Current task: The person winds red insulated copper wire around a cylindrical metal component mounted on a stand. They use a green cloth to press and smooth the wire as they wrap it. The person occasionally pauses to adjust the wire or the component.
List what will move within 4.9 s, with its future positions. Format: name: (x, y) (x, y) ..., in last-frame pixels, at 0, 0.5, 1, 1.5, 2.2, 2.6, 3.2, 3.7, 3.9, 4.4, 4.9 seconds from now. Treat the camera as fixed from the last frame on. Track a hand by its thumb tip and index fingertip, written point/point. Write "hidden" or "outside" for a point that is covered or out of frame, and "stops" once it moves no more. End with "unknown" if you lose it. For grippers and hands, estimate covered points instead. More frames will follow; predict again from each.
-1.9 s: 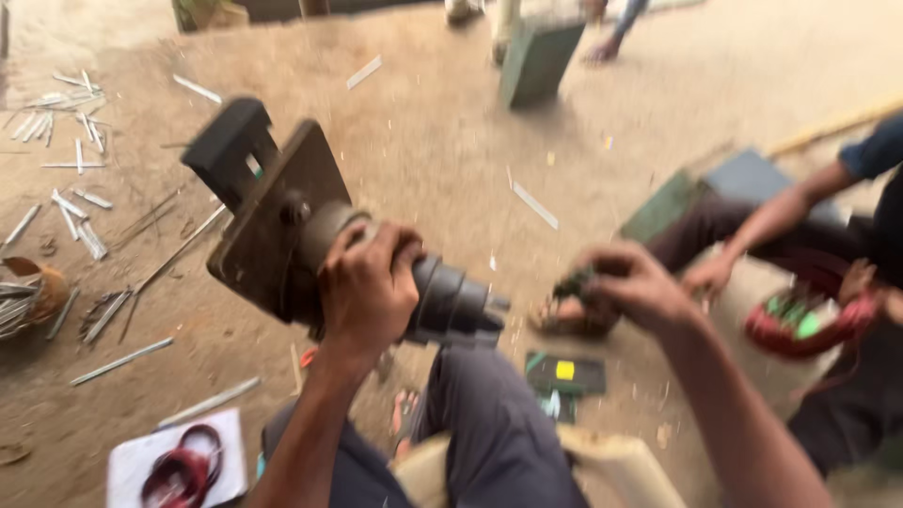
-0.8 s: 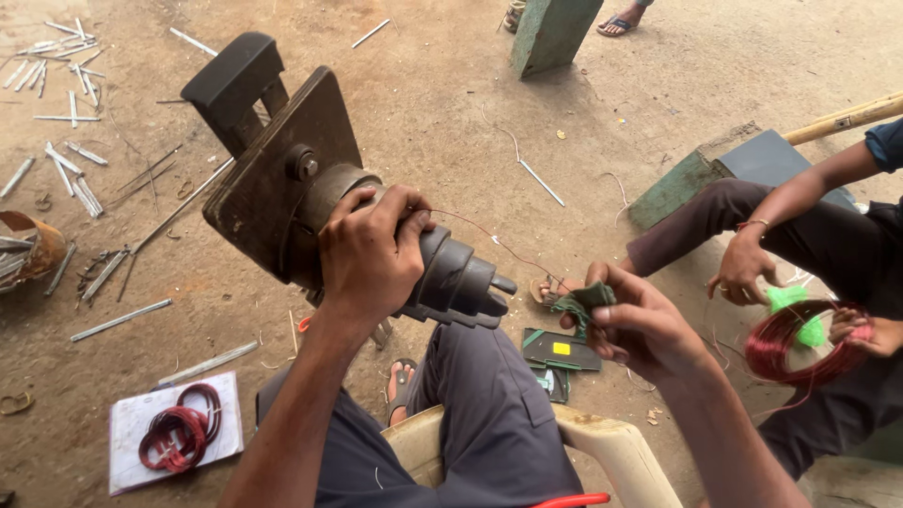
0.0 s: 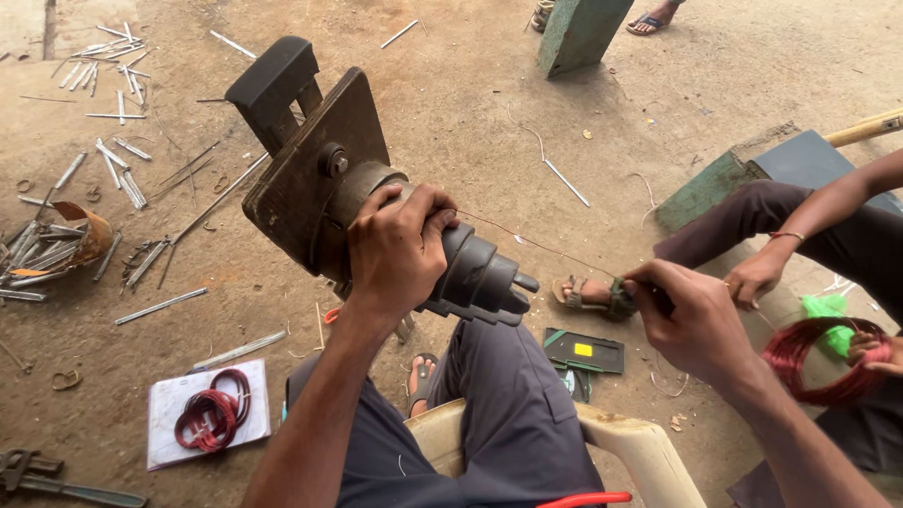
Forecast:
green cloth: (622, 299) (732, 326) (594, 302) (533, 248) (549, 264) (549, 256) (511, 215) (540, 240) (542, 255) (504, 215) (494, 205)
red insulated copper wire: (525, 240) (513, 242) (502, 243) (492, 245) (484, 263) (511, 247) (505, 226) (515, 246) (507, 258) (496, 239) (472, 241)
left hand: (445, 206)/(449, 208) (460, 204)/(461, 198) (512, 265)/(460, 185) (467, 279)/(442, 177) (487, 226)/(440, 159) (427, 247)/(446, 171) (433, 241)/(456, 197) (415, 243)/(433, 196) (414, 247)/(428, 199) (411, 252)/(427, 208) (396, 252)/(406, 213)
right hand: (630, 290)/(630, 280) (742, 318)/(738, 312) (598, 300)/(594, 292) (537, 247)/(528, 239) (555, 261)/(546, 255) (546, 250)/(541, 249) (521, 198)/(510, 201) (547, 234)/(542, 237) (549, 242)/(544, 249) (515, 200)/(508, 205) (485, 250)/(475, 238)

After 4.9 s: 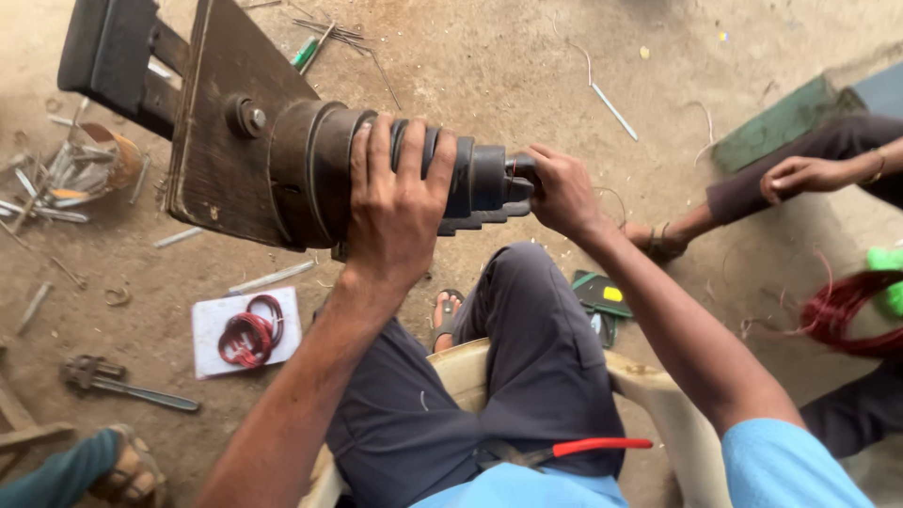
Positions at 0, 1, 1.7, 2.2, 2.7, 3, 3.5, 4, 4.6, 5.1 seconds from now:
green cloth: (543, 127) (522, 105) (522, 167) (522, 201) (580, 110) (583, 108) (588, 105) (597, 199) (609, 135) (604, 129)
red insulated copper wire: (512, 171) (483, 167) (516, 171) (522, 131) (560, 144) (566, 152) (568, 160) (556, 162) (569, 167) (567, 159)
left hand: (428, 180)/(440, 134) (397, 192)/(423, 131) (423, 181)/(446, 134) (429, 160)/(458, 105) (466, 156)/(496, 111) (460, 163)/(485, 117) (475, 165)/(501, 125) (467, 152)/(488, 117) (482, 156)/(505, 118) (469, 155)/(497, 114)
right hand: (526, 181)/(516, 167) (529, 105)/(522, 105) (512, 168)/(501, 160) (522, 197)/(513, 195) (586, 111)/(578, 111) (555, 182)/(541, 171) (611, 96)/(594, 98) (620, 213)/(603, 190) (640, 159)/(624, 152) (643, 136)/(618, 142)

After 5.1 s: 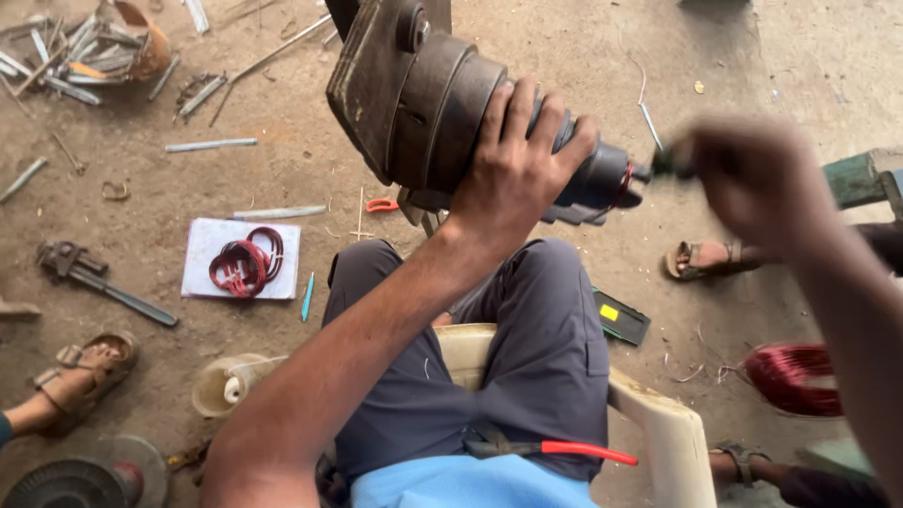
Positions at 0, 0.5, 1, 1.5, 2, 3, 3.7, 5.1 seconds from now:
green cloth: (672, 159) (667, 150) (650, 147) (668, 170) (647, 242) (625, 229) hidden (648, 99)
red insulated copper wire: (626, 178) (616, 157) (611, 161) (612, 167) (609, 177) (608, 181) (626, 178) (618, 176)
left hand: (540, 150)/(583, 118) (524, 136)/(562, 100) (520, 140)/(555, 103) (531, 146)/(558, 107) (522, 157)/(560, 116) (526, 158)/(554, 120) (541, 154)/(563, 118) (558, 152)/(593, 107)
right hand: (707, 175)/(682, 175) (693, 171)/(675, 159) (696, 163)/(670, 156) (699, 189)/(683, 173) (693, 257)/(663, 247) (653, 220)/(637, 225) (623, 169)/(606, 159) (663, 135)/(653, 120)

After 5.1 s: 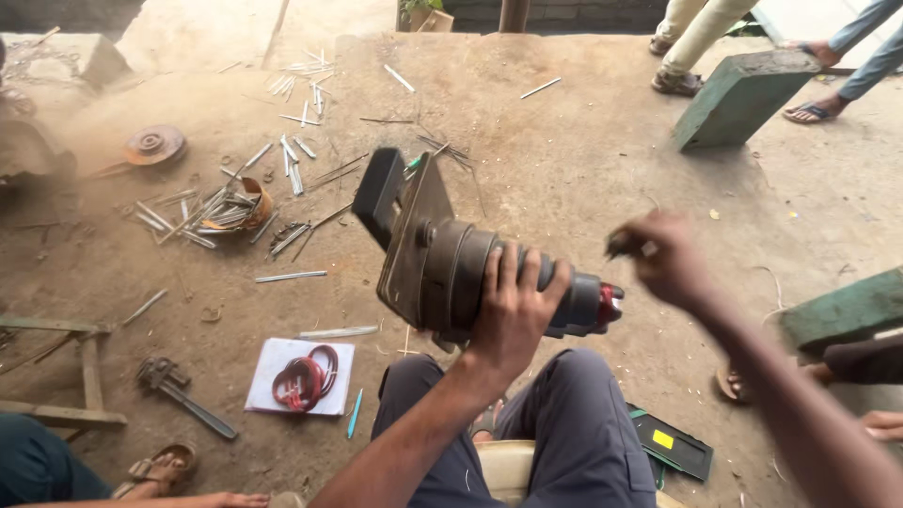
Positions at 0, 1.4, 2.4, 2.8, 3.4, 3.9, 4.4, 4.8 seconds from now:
green cloth: (619, 244) (653, 251) (632, 318) (595, 376) (628, 324) (595, 366) (573, 382) (623, 296)
red insulated copper wire: (607, 302) (606, 297) (599, 294) (596, 294) (592, 280) (596, 275) (579, 287) (585, 283)
left hand: (540, 288)/(557, 260) (532, 282)/(550, 255) (527, 282)/(550, 254) (527, 281)/(543, 254) (527, 276)/(537, 255) (528, 268)/(537, 246) (511, 271)/(525, 247) (522, 270)/(534, 245)
right hand: (638, 270)/(626, 259) (668, 278)/(658, 271) (653, 315)/(642, 315) (612, 365)/(596, 356) (646, 322)/(622, 321) (608, 371)/(594, 356) (581, 367)/(572, 358) (621, 284)/(612, 283)

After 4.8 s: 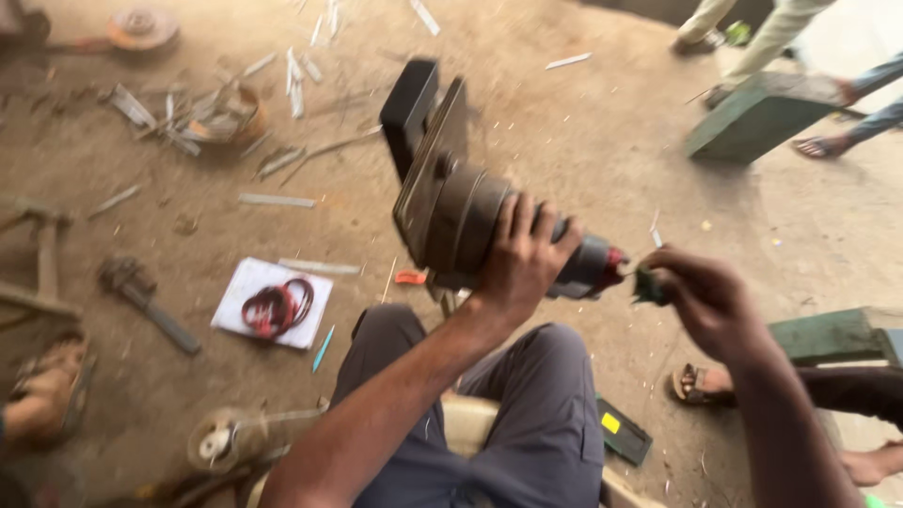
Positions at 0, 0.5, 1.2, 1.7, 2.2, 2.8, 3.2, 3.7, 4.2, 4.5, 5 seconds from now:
green cloth: (650, 286) (554, 391) (707, 83) (673, 236) (633, 391) (632, 418) (608, 409) (687, 471) (714, 506) (687, 482) (647, 450)
red insulated copper wire: (612, 267) (618, 261) (608, 274) (592, 245) (571, 240) (550, 236) (552, 234) (528, 222) (534, 225) (538, 229) (541, 232)
left hand: (549, 240)/(570, 216) (560, 234)/(572, 214) (533, 263)/(586, 236) (522, 233)/(597, 222) (506, 243)/(583, 217) (493, 244)/(569, 212) (493, 244)/(566, 211) (487, 233)/(555, 196) (467, 236)/(529, 195) (471, 240)/(536, 198) (474, 244)/(539, 200)
right hand: (652, 274)/(641, 272) (554, 377)/(543, 375) (716, 74)/(697, 85) (694, 237)/(676, 239) (644, 404)/(628, 393) (617, 417)/(630, 410) (613, 431)/(599, 409) (679, 467)/(669, 447) (726, 491)/(701, 478) (684, 466)/(684, 466) (636, 428)/(637, 437)

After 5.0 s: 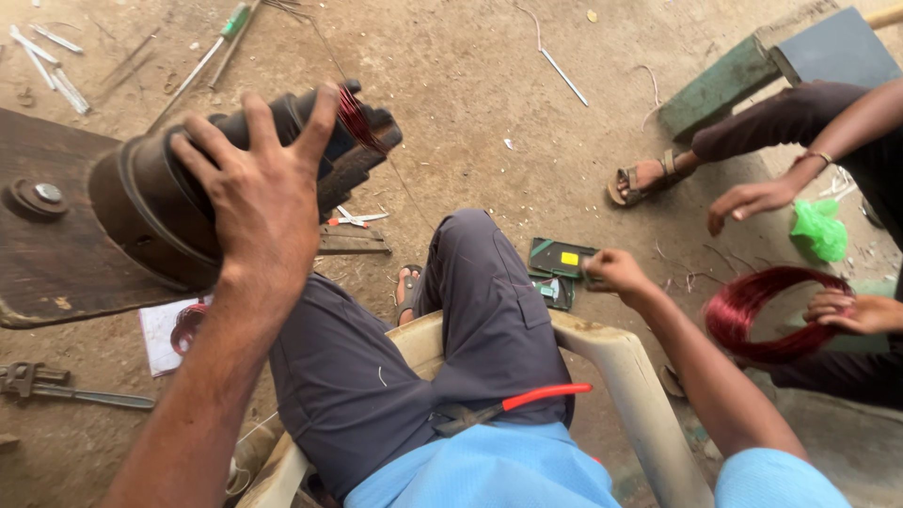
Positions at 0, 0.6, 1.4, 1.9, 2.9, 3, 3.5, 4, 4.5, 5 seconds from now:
green cloth: (588, 270) (555, 149) (512, 123) (476, 102) (504, 157) (501, 156) hidden hidden hidden hidden
red insulated copper wire: (358, 120) (381, 120) (428, 126) (432, 119) (437, 112) (438, 111) (445, 109) (437, 113) (433, 130) (420, 124)
left hand: (298, 172)/(327, 84) (319, 172)/(357, 86) (349, 161)/(369, 89) (359, 159)/(387, 82) (367, 157)/(391, 77) (371, 154)/(395, 75) (364, 152)/(389, 73) (356, 156)/(426, 85) (349, 173)/(414, 94) (338, 172)/(402, 87)
right hand: (572, 256)/(577, 262) (545, 116)/(530, 118) (415, 63)/(404, 101) (458, 41)/(430, 41) (454, 148)/(463, 132) (449, 140)/(460, 134) (582, 106)/(585, 114) (676, 118)/(681, 122) (721, 169)/(724, 172) (736, 299)/(755, 307)

